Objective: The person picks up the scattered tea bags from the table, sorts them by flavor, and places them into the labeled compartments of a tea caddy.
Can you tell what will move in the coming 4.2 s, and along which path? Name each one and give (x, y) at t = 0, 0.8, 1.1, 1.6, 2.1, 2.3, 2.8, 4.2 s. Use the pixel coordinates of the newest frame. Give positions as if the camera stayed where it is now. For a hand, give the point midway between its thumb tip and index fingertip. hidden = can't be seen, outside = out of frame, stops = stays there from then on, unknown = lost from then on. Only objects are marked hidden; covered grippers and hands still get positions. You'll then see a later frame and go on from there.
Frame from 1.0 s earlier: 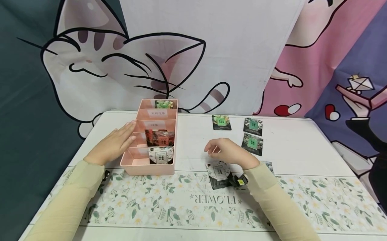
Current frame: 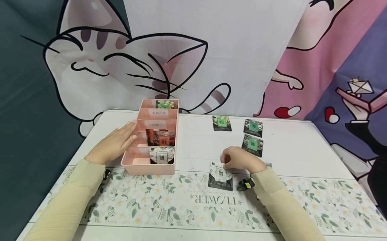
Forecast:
white and black tea bag: (221, 176) (217, 163) (215, 161) (210, 153) (203, 141) (198, 139) (182, 135) (161, 151)
right hand: (224, 166) (220, 151) (218, 147) (215, 141) (212, 130) (207, 128) (192, 124) (169, 141)

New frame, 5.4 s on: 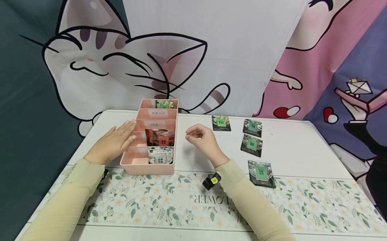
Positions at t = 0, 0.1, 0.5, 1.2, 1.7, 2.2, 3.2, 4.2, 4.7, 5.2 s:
yellow-green tea bag: (221, 123) (221, 123) (221, 123) (221, 123) (221, 123) (220, 123) (220, 123) (201, 108) (189, 98) (175, 94)
right hand: (186, 135) (190, 133) (206, 122) (223, 115) (226, 122) (224, 126) (226, 122) (209, 110) (196, 100) (182, 97)

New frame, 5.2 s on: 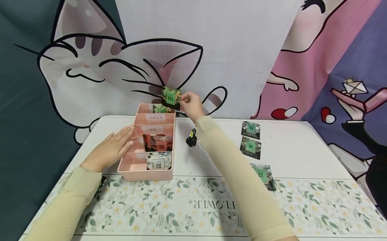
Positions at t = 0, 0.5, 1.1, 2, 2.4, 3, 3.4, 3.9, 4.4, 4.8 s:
yellow-green tea bag: (171, 98) (165, 102) (162, 105) (163, 109) stops
right hand: (179, 101) (175, 104) (172, 106) (184, 114) (197, 116) (227, 114) (242, 115) (254, 122) (254, 128) (255, 129)

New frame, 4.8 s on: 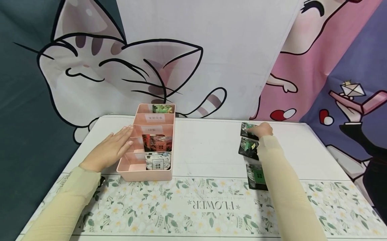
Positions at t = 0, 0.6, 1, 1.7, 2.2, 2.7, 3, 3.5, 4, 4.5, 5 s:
teal-label floral tea bag: (249, 131) (249, 129) (247, 128) (235, 123) (226, 119) (214, 113) (205, 110) (192, 105) (179, 104) (165, 105) (165, 112)
right hand: (254, 130) (257, 130) (255, 126) (243, 121) (234, 119) (223, 113) (214, 110) (202, 104) (187, 103) (174, 106) (173, 112)

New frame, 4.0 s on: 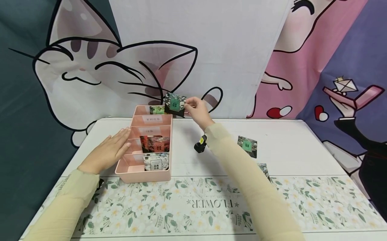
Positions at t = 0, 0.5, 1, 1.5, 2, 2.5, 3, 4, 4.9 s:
teal-label floral tea bag: (175, 104) (162, 106) (162, 113) (162, 118) stops
right hand: (184, 104) (171, 107) (170, 113) (171, 115) (172, 115) (183, 115) (202, 118) (241, 131) (254, 146)

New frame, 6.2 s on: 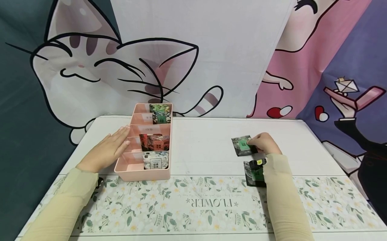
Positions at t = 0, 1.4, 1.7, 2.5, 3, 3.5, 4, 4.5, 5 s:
green-label dark tea bag: (243, 145) (220, 134) (211, 130) (196, 121) (187, 115) (176, 111) (163, 114) (159, 119) (158, 122)
right hand: (249, 145) (228, 132) (220, 127) (205, 121) (197, 114) (185, 109) (173, 112) (169, 115) (168, 120)

